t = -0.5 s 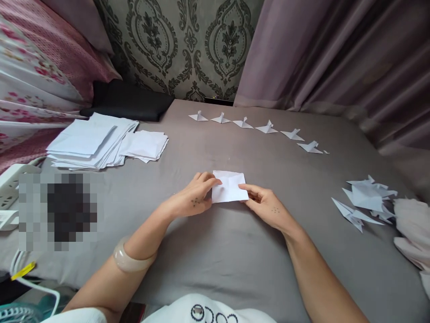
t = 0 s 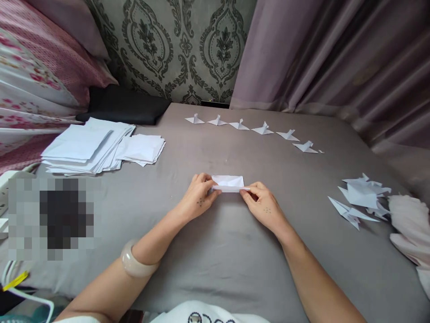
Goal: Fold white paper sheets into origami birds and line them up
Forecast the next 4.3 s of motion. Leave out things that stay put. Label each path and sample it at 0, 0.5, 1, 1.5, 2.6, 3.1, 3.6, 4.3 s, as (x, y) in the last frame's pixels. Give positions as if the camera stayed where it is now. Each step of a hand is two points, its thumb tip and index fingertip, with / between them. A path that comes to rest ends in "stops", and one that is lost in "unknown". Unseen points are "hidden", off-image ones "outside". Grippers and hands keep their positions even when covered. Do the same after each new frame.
white square origami paper: (228, 184) (228, 184) (227, 184) (229, 184) (235, 190) (234, 193) (235, 186) (234, 187)
left hand: (221, 193)/(218, 193) (217, 186)/(211, 192) (215, 186)/(212, 184) (211, 194)/(226, 185) (221, 193)/(226, 182) (224, 196)/(230, 195) (228, 187)/(226, 193) (226, 189)/(223, 190)
right hand: (242, 191)/(238, 193) (239, 186)/(244, 192) (240, 187)/(245, 190) (246, 190)/(231, 183) (240, 187)/(245, 177) (249, 201)/(238, 197) (239, 189)/(243, 197) (238, 189)/(243, 195)

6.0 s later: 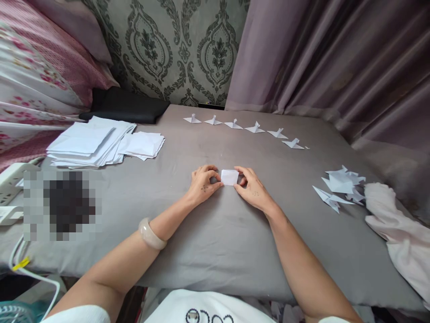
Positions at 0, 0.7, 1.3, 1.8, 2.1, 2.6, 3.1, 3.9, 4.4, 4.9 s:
right hand: (237, 185)/(234, 170) (234, 177)/(239, 163) (232, 179)/(230, 179) (233, 186)/(231, 188) (232, 182)/(233, 187) (232, 181)/(236, 186) (232, 182)/(237, 185) (230, 184)/(236, 184) (237, 187)/(233, 181) (233, 185)/(227, 185)

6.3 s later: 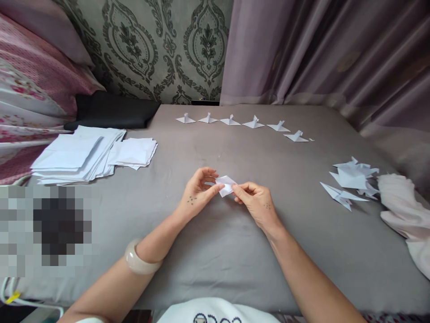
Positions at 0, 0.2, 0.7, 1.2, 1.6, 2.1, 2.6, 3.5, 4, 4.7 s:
white square origami paper: (226, 186) (227, 184) (227, 179) (221, 174) (222, 189) (232, 189) (223, 185) (219, 181) (221, 177) (223, 176)
left hand: (224, 186)/(217, 174) (228, 194)/(224, 182) (212, 177)/(218, 171) (216, 177)/(213, 179) (217, 181)/(214, 181) (234, 192)/(227, 182) (216, 184)/(217, 180) (208, 183)/(213, 173) (221, 196)/(222, 193) (222, 185)/(220, 187)
right hand: (233, 186)/(233, 192) (234, 184)/(233, 191) (234, 185)/(232, 191) (235, 188)/(233, 200) (229, 191)/(222, 192) (229, 190)/(237, 200) (233, 186)/(234, 190) (236, 189)/(227, 182) (235, 197)/(229, 189) (236, 189)/(234, 190)

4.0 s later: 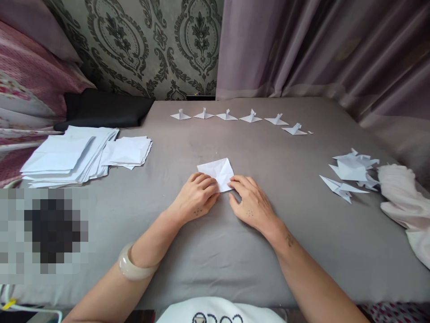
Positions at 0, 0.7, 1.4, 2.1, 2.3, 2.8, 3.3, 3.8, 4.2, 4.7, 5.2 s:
white square origami paper: (218, 174) (220, 173) (222, 173) (220, 172) (220, 172) (222, 171) (225, 172) (226, 173) (225, 173) (224, 167) (226, 171)
left hand: (219, 194)/(219, 190) (220, 182)/(218, 184) (220, 180)/(218, 181) (211, 183)/(212, 184) (205, 182)/(215, 184) (216, 177)/(216, 171) (222, 191)/(225, 188) (225, 197)/(233, 188) (229, 194)/(230, 186) (217, 180)/(215, 166) (212, 182)/(222, 182)
right hand: (233, 194)/(227, 186) (234, 186)/(232, 187) (238, 184)/(239, 186) (235, 190)/(222, 186) (235, 190)/(221, 187) (236, 192)/(221, 187) (239, 194)/(227, 191) (251, 197)/(236, 197) (240, 185)/(237, 183) (238, 181)/(228, 181) (239, 186)/(231, 185)

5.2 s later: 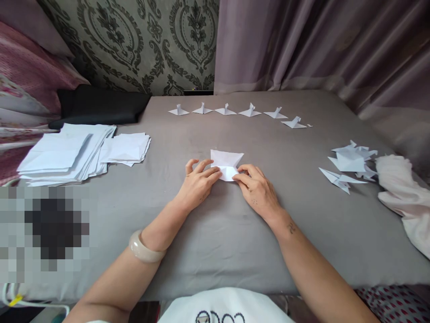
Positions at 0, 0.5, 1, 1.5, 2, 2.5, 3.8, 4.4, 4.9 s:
left hand: (212, 177)/(223, 177) (220, 183)/(222, 183) (224, 173)/(223, 169) (210, 176)/(223, 165) (224, 173)/(223, 171) (225, 182)/(231, 179) (213, 176)/(220, 179) (226, 186)/(221, 187) (228, 182)/(222, 183)
right hand: (240, 179)/(231, 180) (239, 181)/(236, 180) (239, 176)/(238, 177) (240, 181)/(228, 179) (240, 184)/(228, 180) (244, 187)/(234, 185) (244, 175)/(235, 178) (239, 182)/(237, 184) (239, 181)/(233, 183)

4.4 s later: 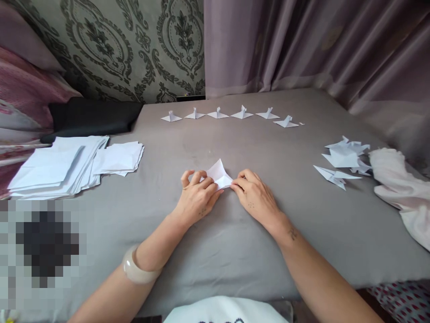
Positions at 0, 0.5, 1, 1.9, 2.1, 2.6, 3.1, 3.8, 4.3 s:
left hand: (220, 190)/(216, 192) (222, 186)/(217, 187) (212, 180)/(213, 169) (221, 193)/(227, 190) (220, 193)/(226, 191) (220, 192)/(227, 190) (221, 192)/(227, 191) (225, 196)/(231, 186) (225, 190)/(227, 184)
right hand: (234, 185)/(232, 187) (234, 185)/(228, 187) (236, 191)/(226, 191) (238, 187)/(233, 187) (236, 184)/(234, 184) (235, 184)/(232, 186) (235, 181)/(234, 183) (243, 179)/(239, 176) (233, 181)/(232, 180)

